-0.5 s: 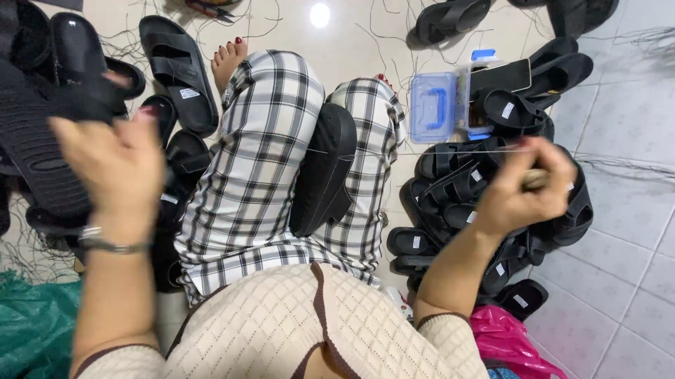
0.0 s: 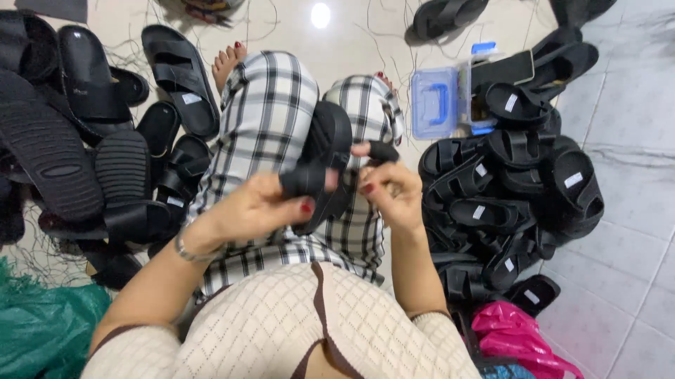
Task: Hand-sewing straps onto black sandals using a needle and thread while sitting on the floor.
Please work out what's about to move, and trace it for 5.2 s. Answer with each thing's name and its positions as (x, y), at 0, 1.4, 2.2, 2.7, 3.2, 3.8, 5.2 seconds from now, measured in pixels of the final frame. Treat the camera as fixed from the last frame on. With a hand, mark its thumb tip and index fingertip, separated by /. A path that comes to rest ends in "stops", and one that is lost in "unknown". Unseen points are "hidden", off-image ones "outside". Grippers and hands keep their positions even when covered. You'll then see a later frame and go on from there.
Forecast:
wooden-handled sewing awl: (394, 189) (430, 190) (402, 194) stops
red thread snips: hidden (449, 138) (429, 118) (510, 156) (448, 147) (372, 126) (336, 147)
sewing thread: (346, 168) (304, 204) (304, 204) (304, 204) (337, 165) (349, 164) (316, 140)
left hand: (315, 207)/(320, 205) (328, 153)/(340, 167) (392, 116)/(398, 110) (415, 138)/(399, 97) (379, 209)/(362, 213) (389, 219)/(369, 219) (313, 151)/(299, 151)
right hand: (365, 183)/(363, 188) (390, 231)/(390, 222) (398, 155)/(408, 145) (476, 184)/(483, 171) (383, 162)/(385, 135) (362, 150)/(359, 139) (355, 147)/(352, 135)

